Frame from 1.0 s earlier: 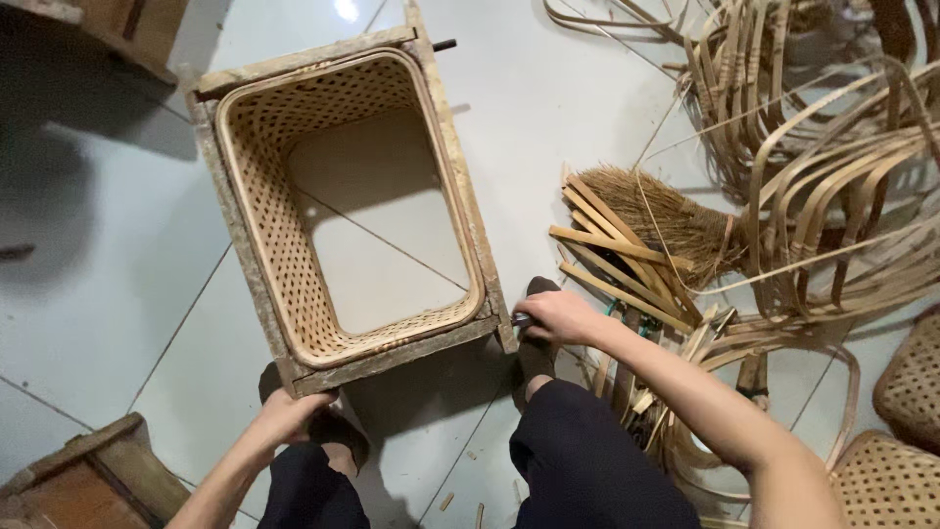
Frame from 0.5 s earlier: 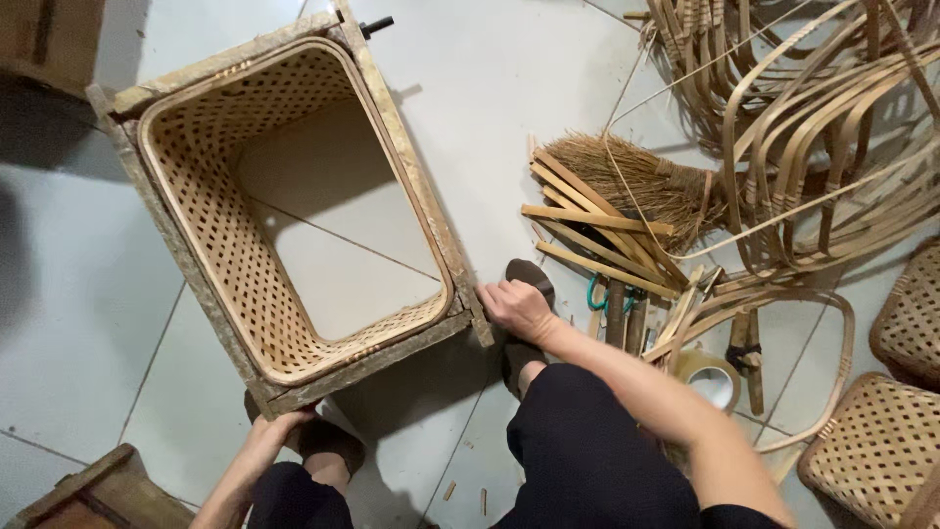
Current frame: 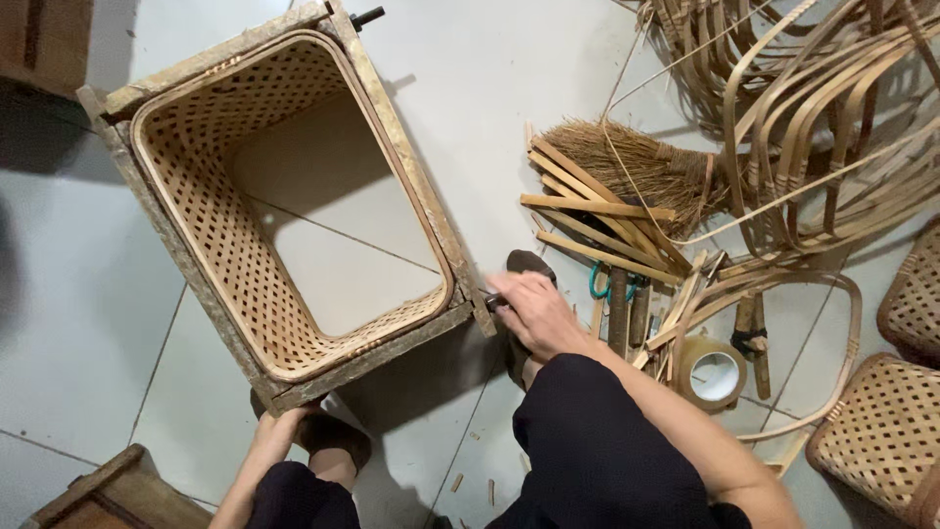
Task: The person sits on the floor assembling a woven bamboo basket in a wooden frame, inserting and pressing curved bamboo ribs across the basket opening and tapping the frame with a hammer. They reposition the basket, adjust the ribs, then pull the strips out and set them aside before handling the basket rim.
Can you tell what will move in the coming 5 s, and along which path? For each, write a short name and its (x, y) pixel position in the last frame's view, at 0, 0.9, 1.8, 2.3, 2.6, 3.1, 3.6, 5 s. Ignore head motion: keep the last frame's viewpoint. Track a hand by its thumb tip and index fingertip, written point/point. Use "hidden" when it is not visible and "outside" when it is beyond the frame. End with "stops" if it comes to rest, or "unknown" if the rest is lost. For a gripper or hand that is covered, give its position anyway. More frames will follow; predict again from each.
wooden frame: (289, 209) (288, 208) (288, 206) (288, 209) (287, 208) (303, 206) (315, 190) (315, 179)
woven bamboo basket: (291, 203) (288, 206) (288, 205) (288, 207) (287, 205) (301, 203) (313, 185) (314, 173)
left hand: (309, 403)/(314, 395) (298, 399)/(282, 390) (301, 400)/(284, 396) (297, 401)/(285, 391) (299, 400)/(284, 393) (308, 388)/(293, 372) (322, 383)/(283, 345) (404, 303)/(399, 290)
right hand: (502, 313)/(492, 287) (498, 311)/(489, 293) (510, 294)/(496, 286) (506, 297)/(495, 289) (502, 303)/(496, 288) (507, 304)/(499, 275) (485, 311)/(479, 244) (492, 298)/(492, 240)

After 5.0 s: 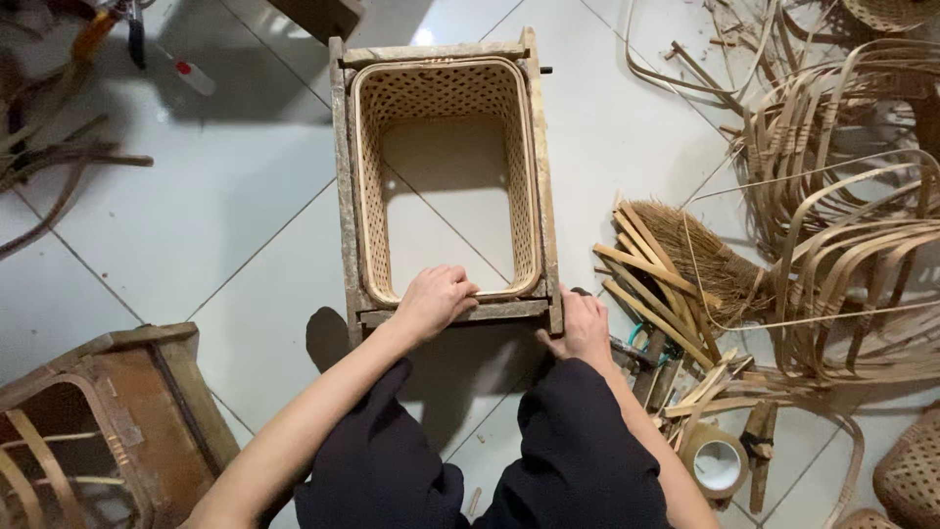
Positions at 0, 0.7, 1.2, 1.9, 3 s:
left hand: (473, 307)/(473, 295) (400, 268)/(393, 237) (386, 326)/(372, 277) (383, 244)/(355, 195) (366, 233)/(351, 188)
right hand: (541, 334)/(561, 285) (545, 328)/(564, 289) (544, 311)/(560, 280) (531, 226)/(557, 173) (521, 223)/(525, 176)

